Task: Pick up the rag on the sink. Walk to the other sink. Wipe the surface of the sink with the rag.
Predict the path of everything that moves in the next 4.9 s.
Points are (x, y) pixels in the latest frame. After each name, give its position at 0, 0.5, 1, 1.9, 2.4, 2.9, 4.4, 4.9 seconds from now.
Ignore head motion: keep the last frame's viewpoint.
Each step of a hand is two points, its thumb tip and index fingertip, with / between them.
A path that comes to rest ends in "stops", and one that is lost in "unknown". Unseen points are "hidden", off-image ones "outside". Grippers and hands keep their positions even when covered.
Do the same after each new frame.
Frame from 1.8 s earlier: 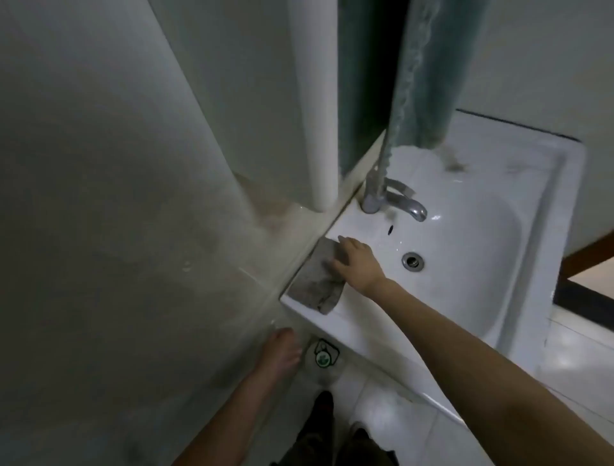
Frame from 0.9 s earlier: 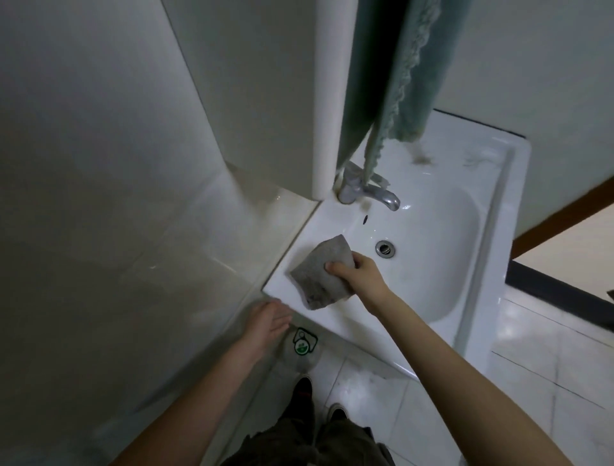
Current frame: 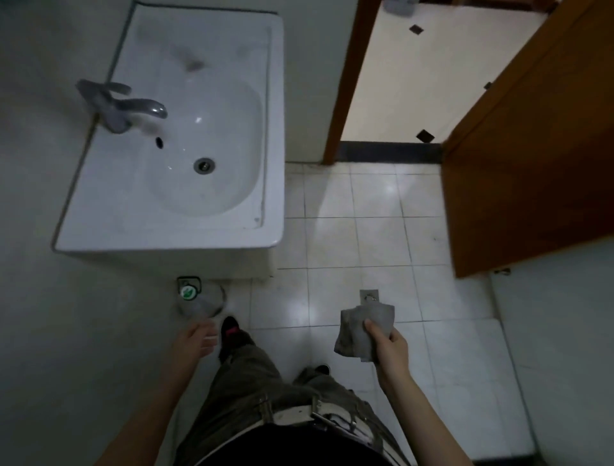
gray rag: (365, 331) (435, 254) (510, 167) (368, 33) outside outside (141, 11) (134, 43)
left hand: (207, 329)/(215, 330) (275, 300)/(281, 304) (367, 154)/(373, 153) (339, 134)/(343, 130) (241, 48)/(244, 50) (220, 66)/(210, 92) (222, 74)/(209, 92) (218, 69)/(204, 88)
right hand: (364, 324)/(367, 324) (436, 251)/(436, 252) (509, 163)/(509, 167) (363, 37)/(359, 42) outside outside (146, 22)/(134, 17) (139, 51)/(121, 47)

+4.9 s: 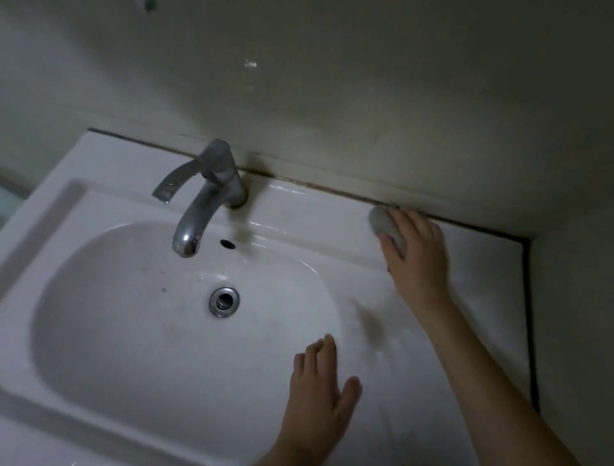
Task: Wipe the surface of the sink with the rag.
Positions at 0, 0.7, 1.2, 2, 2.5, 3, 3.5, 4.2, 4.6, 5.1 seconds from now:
gray rag: (387, 230) (487, 262) outside outside outside outside (432, 299) (361, 288) (390, 403) (351, 300)
left hand: (357, 379)/(332, 336) (355, 383)/(329, 343) (355, 384)/(337, 349) (355, 387)/(334, 353) (355, 384)/(336, 353) (352, 381)/(333, 347) (353, 379)/(333, 338) (353, 376)/(330, 334) (354, 378)/(329, 337) (350, 382)/(334, 343)
right hand: (384, 236)/(391, 211) (479, 267)/(487, 248) outside outside outside outside/(449, 462) (426, 308)/(444, 294) (363, 299)/(366, 276) (393, 421)/(385, 385) (357, 314)/(348, 291)

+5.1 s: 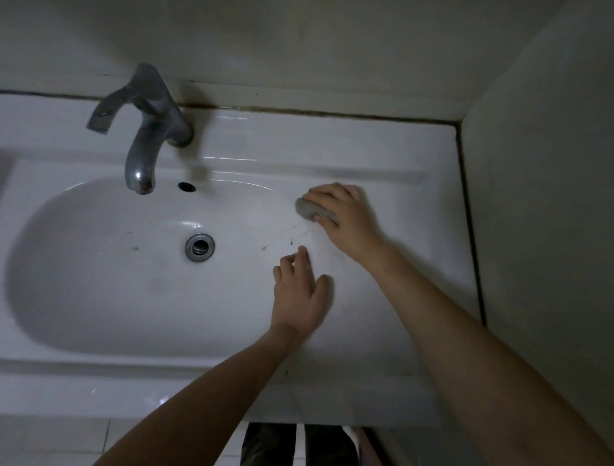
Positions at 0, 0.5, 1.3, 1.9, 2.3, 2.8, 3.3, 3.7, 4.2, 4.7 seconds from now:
gray rag: (313, 208) (349, 272) (382, 195) (344, 336) (393, 325) (386, 275) (350, 252) (403, 146) (380, 231) (318, 349)
right hand: (320, 219)/(308, 201) (357, 280)/(345, 258) (386, 207)/(384, 187) (341, 350)/(341, 325) (395, 338)/(401, 313) (387, 282)/(392, 261) (356, 260)/(349, 241) (406, 157)/(407, 147) (386, 240)/(380, 221) (316, 353)/(308, 334)

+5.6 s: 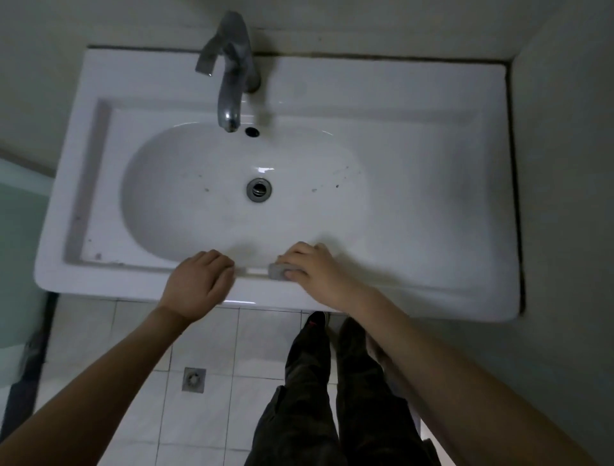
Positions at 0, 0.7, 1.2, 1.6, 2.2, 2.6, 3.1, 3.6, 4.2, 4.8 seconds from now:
gray rag: (284, 271) (368, 150) (345, 274) (281, 270) (357, 276) (425, 289) (327, 278) (253, 278) (235, 275) (296, 283)
left hand: (229, 269)/(230, 273) (226, 266)/(229, 268) (226, 267)/(227, 267) (226, 265)/(228, 267) (224, 266)/(224, 274) (224, 264)/(225, 273) (223, 265)/(223, 274) (221, 265)/(220, 272) (102, 266)/(116, 249) (101, 266)/(116, 252)
right hand: (288, 273)/(278, 265) (375, 156)/(372, 145) (350, 268)/(334, 266) (287, 269)/(273, 264) (357, 300)/(357, 268) (424, 310)/(430, 286) (332, 305)/(327, 273) (255, 297)/(257, 275) (234, 291)/(242, 271) (291, 297)/(308, 284)

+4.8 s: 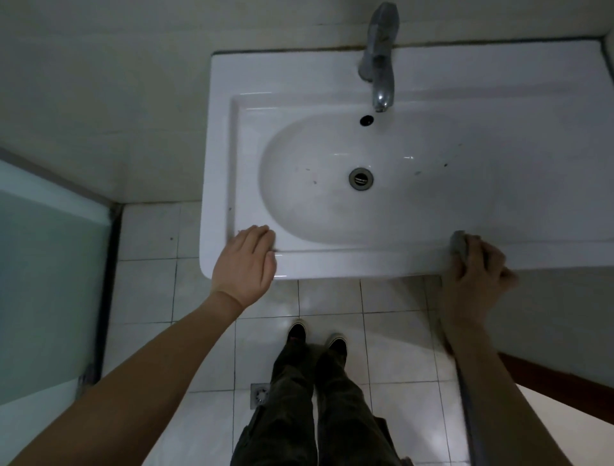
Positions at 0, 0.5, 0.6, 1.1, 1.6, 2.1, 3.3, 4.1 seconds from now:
gray rag: (460, 246) (286, 250) (286, 251) (222, 254) (203, 178) (199, 142) (243, 240) (308, 243)
left hand: (268, 251)/(267, 239) (266, 252)/(267, 240) (266, 252)/(268, 240) (209, 210)/(212, 196) (203, 212)/(219, 214) (216, 209)/(212, 195) (211, 208)/(220, 207) (210, 209)/(222, 213)
right hand: (461, 259)/(474, 245) (290, 275)/(292, 245) (290, 270)/(294, 244) (211, 271)/(223, 245) (209, 176)/(200, 167) (208, 143)/(197, 135) (251, 240)/(241, 238) (311, 238)/(293, 244)

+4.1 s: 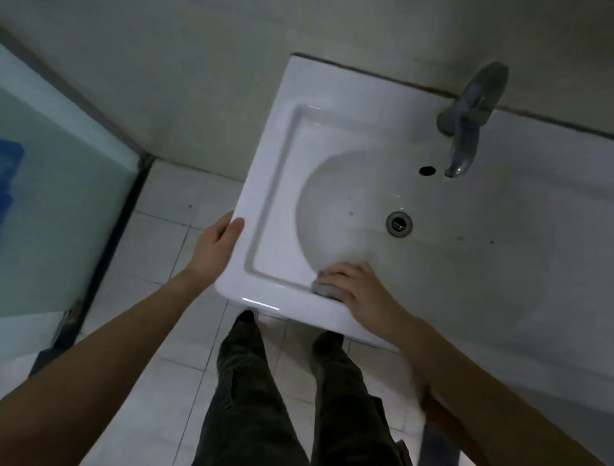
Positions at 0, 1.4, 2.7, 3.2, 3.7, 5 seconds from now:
gray rag: (327, 287) (408, 294) (364, 284) (459, 298) (409, 268) (459, 278)
left hand: (241, 220)/(251, 226) (246, 219)/(240, 203) (307, 187)/(306, 165) (314, 188)/(309, 163) (312, 189)/(308, 161) (305, 193)/(306, 162)
right hand: (332, 284)/(312, 283) (413, 298)/(400, 285) (370, 287)/(357, 279) (465, 302)/(452, 293) (423, 273)/(410, 266) (468, 282)/(460, 275)

